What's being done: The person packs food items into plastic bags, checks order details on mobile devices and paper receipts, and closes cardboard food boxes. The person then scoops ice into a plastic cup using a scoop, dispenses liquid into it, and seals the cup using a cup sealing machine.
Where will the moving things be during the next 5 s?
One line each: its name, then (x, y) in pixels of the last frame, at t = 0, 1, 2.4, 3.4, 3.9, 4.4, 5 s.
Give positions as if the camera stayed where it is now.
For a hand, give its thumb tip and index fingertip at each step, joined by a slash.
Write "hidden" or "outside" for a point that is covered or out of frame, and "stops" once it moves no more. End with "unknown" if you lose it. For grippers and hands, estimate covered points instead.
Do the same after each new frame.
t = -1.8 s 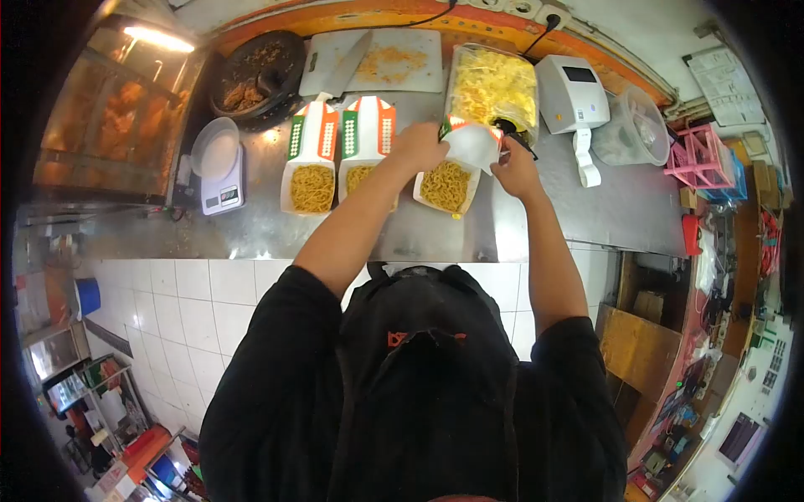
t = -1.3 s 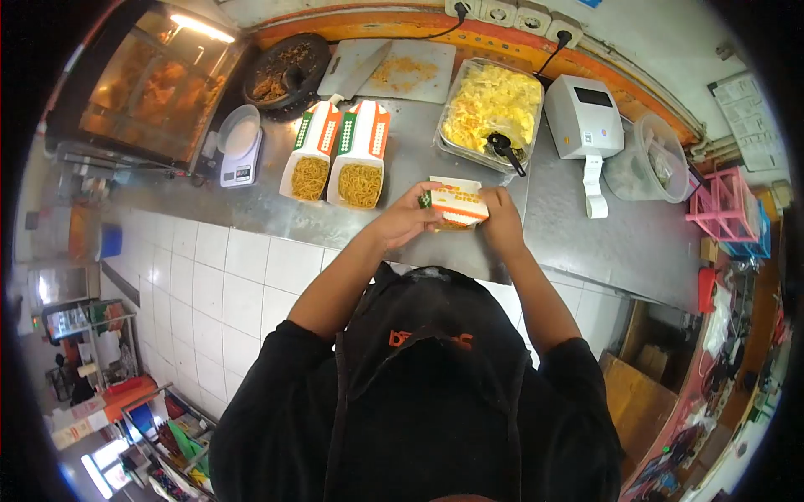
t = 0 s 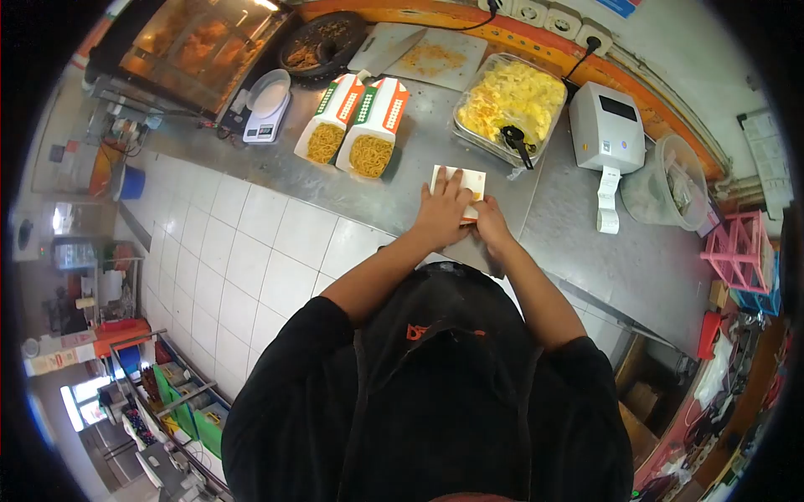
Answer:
cardboard noodle box: (459, 192) (580, 250) (586, 247) stops
cardboard noodle box: (373, 134) (381, 134) (436, 176) (429, 184) (426, 187) (479, 195) (601, 248)
left hand: (466, 223)/(467, 192) (379, 109)/(361, 100) (413, 172)/(411, 161) (444, 213)/(451, 177) (425, 217)/(442, 178) (490, 196)/(474, 159) (332, 99)/(316, 95)
right hand: (471, 197)/(473, 194) (570, 262)/(601, 237) (459, 178)/(467, 171) (481, 181)/(469, 156) (438, 213)/(443, 156) (492, 202)/(530, 176) (604, 248)/(618, 262)

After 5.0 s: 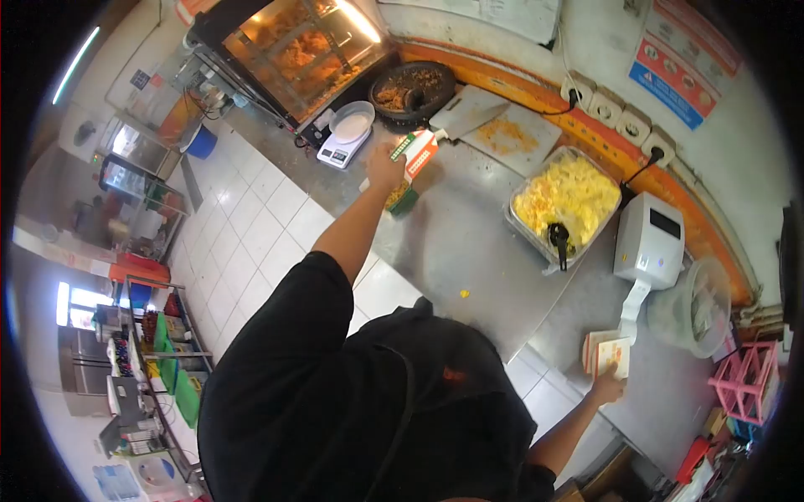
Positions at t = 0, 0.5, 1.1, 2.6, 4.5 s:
cardboard noodle box: (612, 358) (603, 343) stops
cardboard noodle box: (408, 169) (415, 195) (418, 202) (406, 204) (616, 332)
left hand: (406, 152)/(393, 143) (405, 169)/(395, 170) (384, 180)/(393, 165) (404, 220)/(414, 201) (600, 326)/(600, 322)
right hand: (614, 358)/(624, 374) (510, 230)/(520, 226) (434, 211)/(428, 195) (390, 227)/(392, 210) (633, 341)/(623, 330)

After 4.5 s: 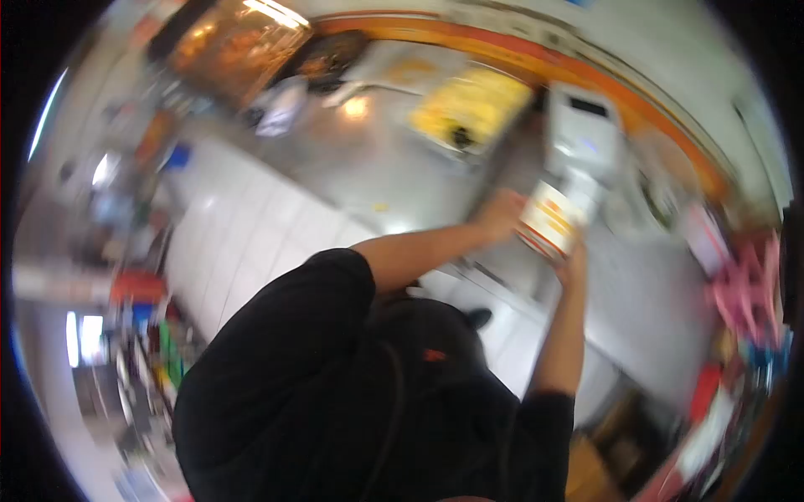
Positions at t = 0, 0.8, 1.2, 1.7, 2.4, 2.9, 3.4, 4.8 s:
left hand: (522, 210)/(525, 210) (284, 245)/(288, 242) (190, 150)/(193, 147) (161, 116)/(161, 111) (181, 110)/(181, 112) (198, 117)/(198, 121) (194, 124)/(191, 122) (175, 121)/(191, 110)
right hand: (576, 229)/(564, 222) (296, 176)/(301, 169) (208, 142)/(224, 126) (178, 115)/(180, 109) (190, 111)/(192, 112) (197, 126)/(203, 122) (201, 111)/(202, 109) (188, 132)/(189, 130)

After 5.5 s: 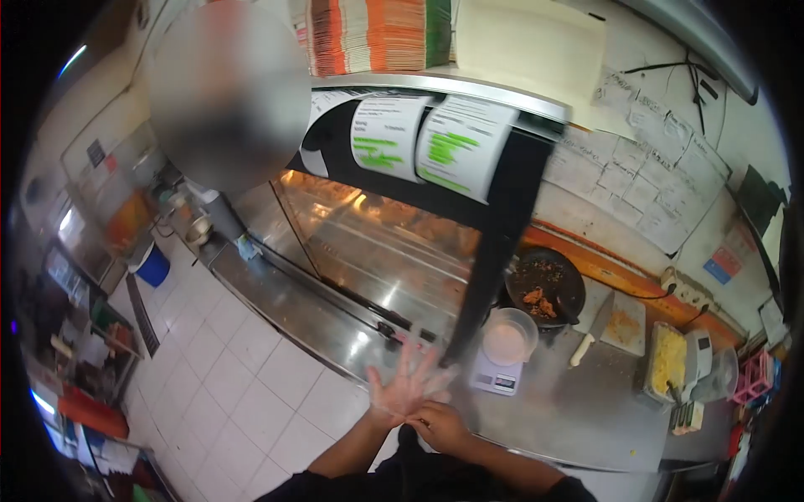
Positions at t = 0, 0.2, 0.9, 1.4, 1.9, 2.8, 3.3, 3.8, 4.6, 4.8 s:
left hand: (368, 364)/(408, 340) (503, 417)/(546, 398) (750, 416)/(760, 378) unknown
right hand: (412, 421)/(415, 418) (517, 479)/(520, 479) (719, 452)/(720, 448) unknown

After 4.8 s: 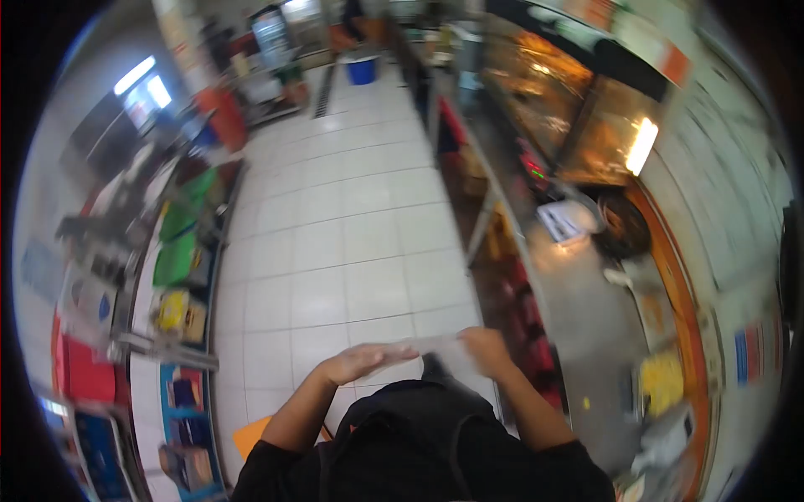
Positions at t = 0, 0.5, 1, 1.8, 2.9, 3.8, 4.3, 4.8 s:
clear plastic cup: hidden hidden (96, 246) (103, 248) (46, 372) (52, 377) stops
red ice bucket lid: hidden (65, 364) (65, 364) (65, 364) (61, 366) (48, 351) (54, 364) (54, 364)
left hand: (378, 351)/(409, 348) (269, 295)/(260, 282) (143, 329)/(138, 331) (104, 387)/(103, 390) (54, 377)/(52, 390) (55, 371)/(52, 380) stops
right hand: (464, 334)/(462, 332) (266, 307)/(274, 313) (155, 281)/(162, 298) (102, 248)/(103, 229) (55, 364)/(53, 363) (56, 355)/(53, 356) (86, 389)/(87, 390) (75, 361)/(75, 361)

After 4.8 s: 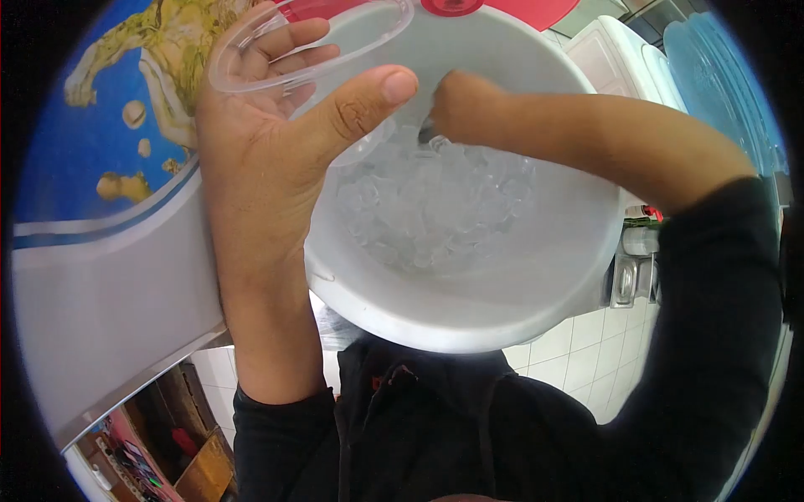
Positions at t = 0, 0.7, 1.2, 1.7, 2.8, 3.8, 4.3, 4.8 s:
clear plastic cup: (320, 69) (327, 99) (328, 94) (414, 155) (338, 99) (528, 255) (514, 252) (482, 299)
metal ice scoop: (431, 134) (402, 222) (497, 178) (655, 83) (423, 216) (761, 262) hidden (629, 264)
left hand: (390, 77)/(299, 0) (416, 124)/(310, 35) (407, 115)/(307, 40) (445, 210)/(405, 81) (404, 124)/(307, 35) (498, 285)/(490, 112) (476, 274)/(488, 113) (485, 383)/(444, 34)
right hand: (466, 119)/(465, 116) (433, 206)/(431, 204) (544, 176)/(524, 175) (667, 64)/(619, 21) (464, 207)/(454, 199) (665, 81)/(687, 90) (678, 69)/(684, 61) (628, 92)/(610, 19)

